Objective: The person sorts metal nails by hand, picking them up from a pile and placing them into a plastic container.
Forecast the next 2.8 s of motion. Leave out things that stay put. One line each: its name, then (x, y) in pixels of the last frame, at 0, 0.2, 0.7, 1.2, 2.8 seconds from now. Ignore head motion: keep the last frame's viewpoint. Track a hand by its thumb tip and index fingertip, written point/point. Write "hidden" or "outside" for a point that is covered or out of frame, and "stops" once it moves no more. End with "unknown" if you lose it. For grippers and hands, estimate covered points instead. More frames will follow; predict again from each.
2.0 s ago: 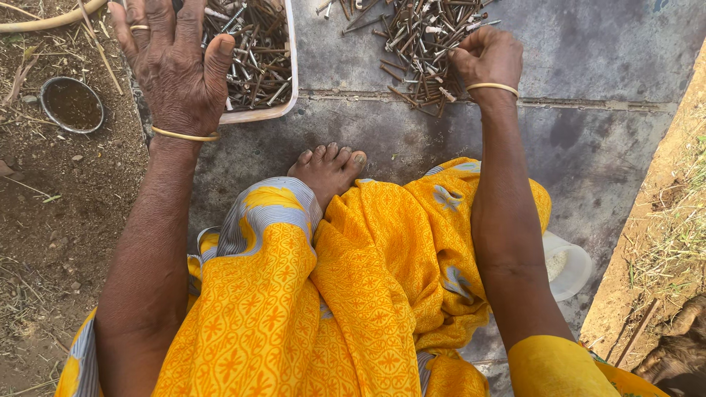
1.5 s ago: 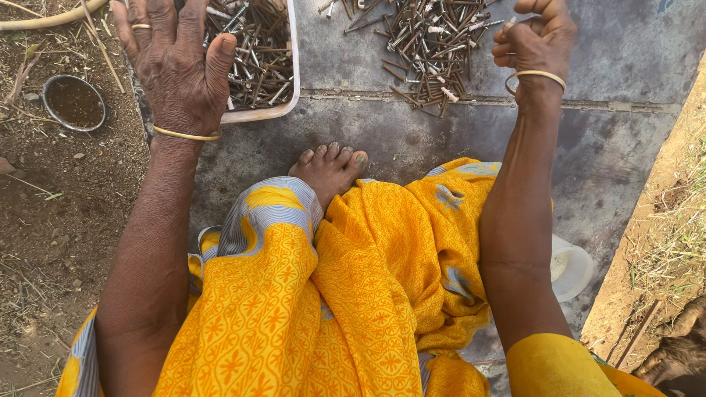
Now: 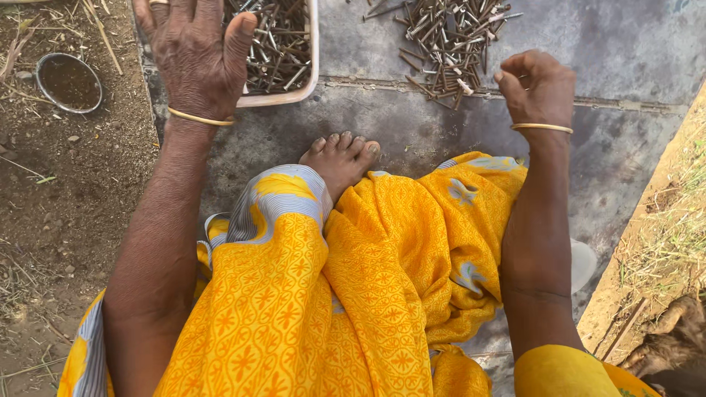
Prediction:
right hand: (498, 74)/(504, 66) (467, 86)/(476, 82) (480, 60)/(484, 60) (483, 57)/(480, 49) (448, 53)/(453, 57)

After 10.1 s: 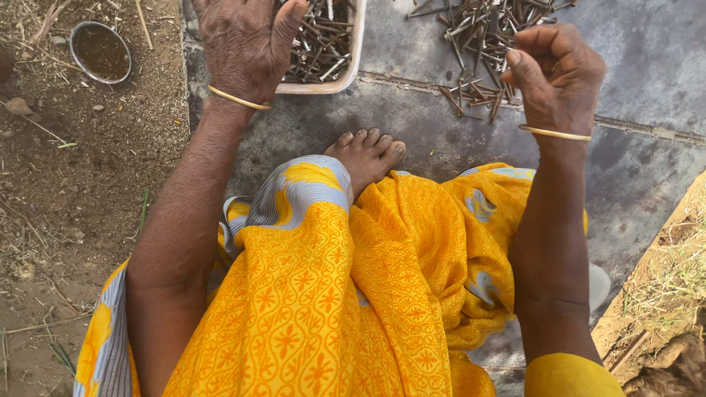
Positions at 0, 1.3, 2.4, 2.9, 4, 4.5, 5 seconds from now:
right hand: (511, 53)/(517, 47) (473, 57)/(480, 48) (504, 33)/(511, 26) (465, 66)/(480, 59) (484, 60)/(490, 54) (475, 60)/(481, 58) (529, 53)/(531, 46)

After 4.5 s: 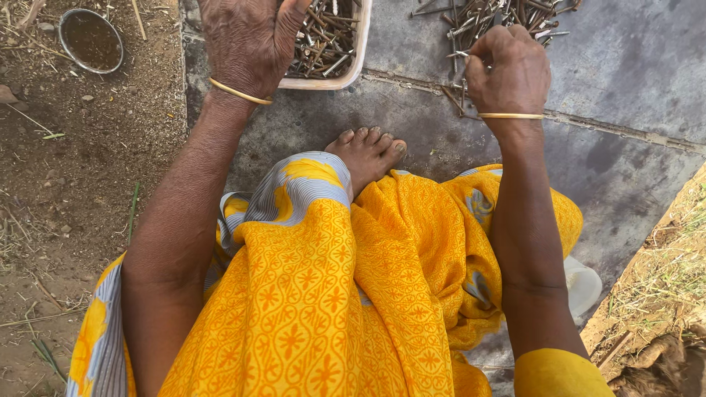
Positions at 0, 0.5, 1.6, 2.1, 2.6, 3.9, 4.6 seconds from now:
long silver nail: hidden hidden (527, 34) (492, 51) (325, 4) stops
right hand: (471, 58)/(478, 55) (525, 51)/(527, 45) (513, 70)/(519, 59) (522, 60)/(531, 62) (517, 38)/(524, 45) (513, 64)/(518, 63) (485, 21)/(498, 12)

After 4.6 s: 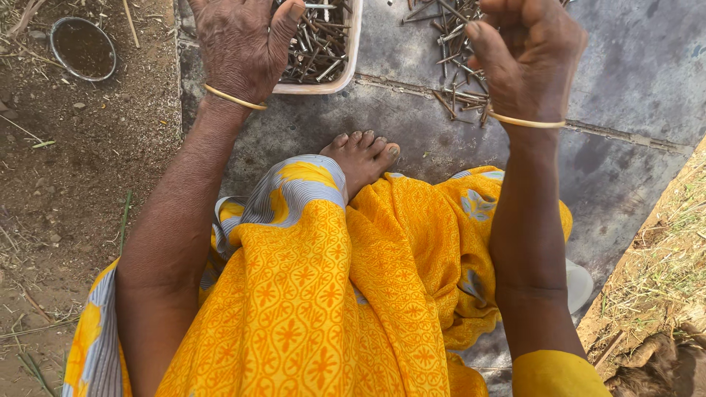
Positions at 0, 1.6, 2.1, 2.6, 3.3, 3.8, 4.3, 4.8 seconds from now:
right hand: (475, 26)/(487, 18) (505, 66)/(507, 59) (514, 64)/(517, 62) unknown

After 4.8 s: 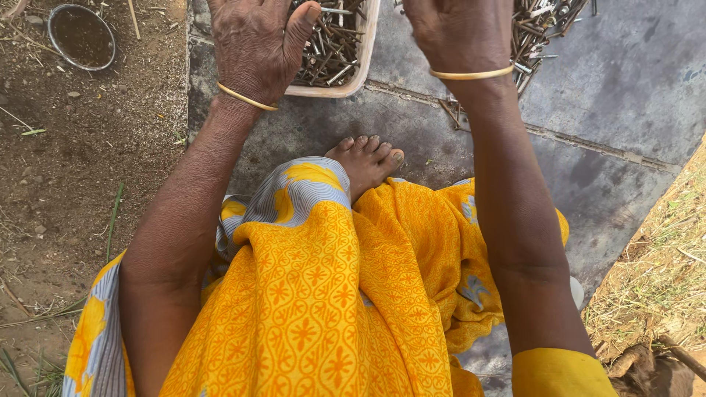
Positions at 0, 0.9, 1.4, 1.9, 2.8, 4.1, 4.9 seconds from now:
right hand: outside/(431, 4) (498, 74)/(500, 55) (502, 66)/(510, 64) (423, 3)/(428, 4) (482, 93)/(491, 84) unknown

